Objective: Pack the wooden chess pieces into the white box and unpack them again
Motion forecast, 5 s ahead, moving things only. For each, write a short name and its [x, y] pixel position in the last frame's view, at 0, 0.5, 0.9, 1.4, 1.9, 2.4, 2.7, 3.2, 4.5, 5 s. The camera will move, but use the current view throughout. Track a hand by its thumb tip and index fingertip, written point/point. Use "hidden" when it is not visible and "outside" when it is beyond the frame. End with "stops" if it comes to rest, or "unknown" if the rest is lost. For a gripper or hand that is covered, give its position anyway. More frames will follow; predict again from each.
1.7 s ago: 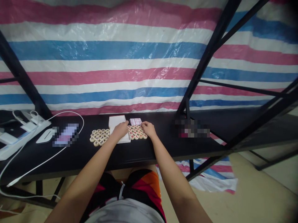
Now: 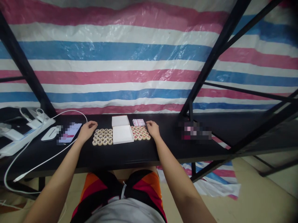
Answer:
round wooden chess piece, red character: hidden hidden hidden [144, 129] [144, 129] [145, 124] [128, 127] stops
right hand: [148, 124]/[146, 123] [148, 123]/[145, 123] [146, 125]/[144, 126] [146, 125]/[145, 125] [146, 127]/[145, 126] [145, 124]/[144, 123] [128, 128]/[127, 127] [129, 129]/[128, 130] [141, 127]/[141, 127] [141, 124]/[140, 124]

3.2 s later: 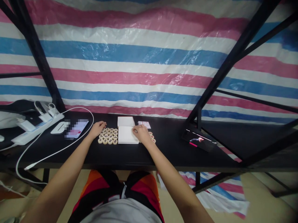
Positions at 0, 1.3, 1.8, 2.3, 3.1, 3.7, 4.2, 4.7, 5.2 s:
round wooden chess piece, red character: hidden [147, 131] [147, 128] [134, 132] stops
right hand: [134, 131]/[133, 131] [147, 129]/[147, 130] [146, 126]/[146, 126] [134, 135]/[132, 135] [135, 133]/[132, 132] [154, 126]/[150, 119] [156, 128]/[151, 122] [149, 131]/[148, 129] [153, 131]/[153, 127]

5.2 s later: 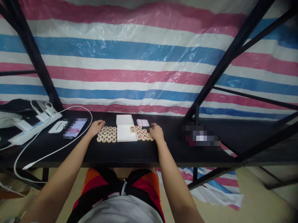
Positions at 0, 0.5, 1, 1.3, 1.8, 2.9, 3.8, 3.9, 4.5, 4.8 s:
round wooden chess piece, red character: [151, 129] [133, 133] stops
round wooden chess piece, red character: hidden hidden hidden hidden hidden [153, 131] [146, 129] [141, 131] [134, 137] [134, 137]
right hand: [152, 129]/[151, 125] [134, 135]/[131, 133] [134, 135]/[131, 134] [134, 134]/[132, 132] [150, 131]/[149, 130] [153, 132]/[151, 131] [147, 130]/[146, 129] [141, 133]/[140, 132] [134, 138]/[134, 139] [138, 136]/[137, 135]

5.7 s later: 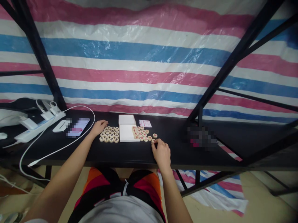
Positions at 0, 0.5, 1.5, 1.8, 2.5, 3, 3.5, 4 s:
round wooden chess piece, red character: [153, 141] [152, 139] [130, 128] stops
round wooden chess piece, red character: [155, 136] [155, 136] [155, 136] [155, 136] [155, 136] [153, 135] [130, 131] [130, 131]
right hand: [154, 143]/[155, 144] [152, 141]/[150, 139] [132, 129]/[130, 129] [134, 130]/[130, 128] [159, 130]/[155, 126] [154, 136]/[154, 135] [132, 133]/[131, 133] [127, 135]/[127, 136]

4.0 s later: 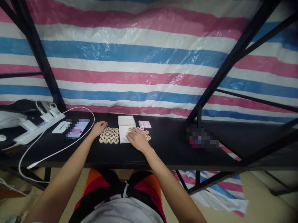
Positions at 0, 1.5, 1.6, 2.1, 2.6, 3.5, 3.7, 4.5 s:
round wooden chess piece, red character: [146, 140] [146, 140] [146, 140] [148, 141] [135, 137] [131, 135] stops
right hand: [127, 136]/[127, 137] [149, 143]/[147, 139] [148, 143]/[147, 140] [148, 144]/[147, 143] [135, 137]/[134, 137] [130, 141]/[129, 139] [130, 141]/[130, 139] [141, 139]/[139, 136]

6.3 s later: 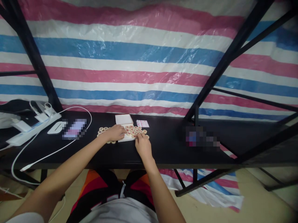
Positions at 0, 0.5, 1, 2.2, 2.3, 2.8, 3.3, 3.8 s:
round wooden chess piece, red character: hidden hidden [139, 138] [130, 137] stops
left hand: [124, 135]/[126, 136] [121, 135]/[125, 134] [104, 121]/[106, 122] [103, 124]/[105, 125] stops
right hand: [139, 139]/[136, 138] [141, 138]/[138, 137] [140, 139]/[139, 136] [132, 139]/[128, 138] [132, 138]/[128, 138] [131, 138]/[128, 138] [128, 140]/[128, 139] [137, 138]/[135, 136]

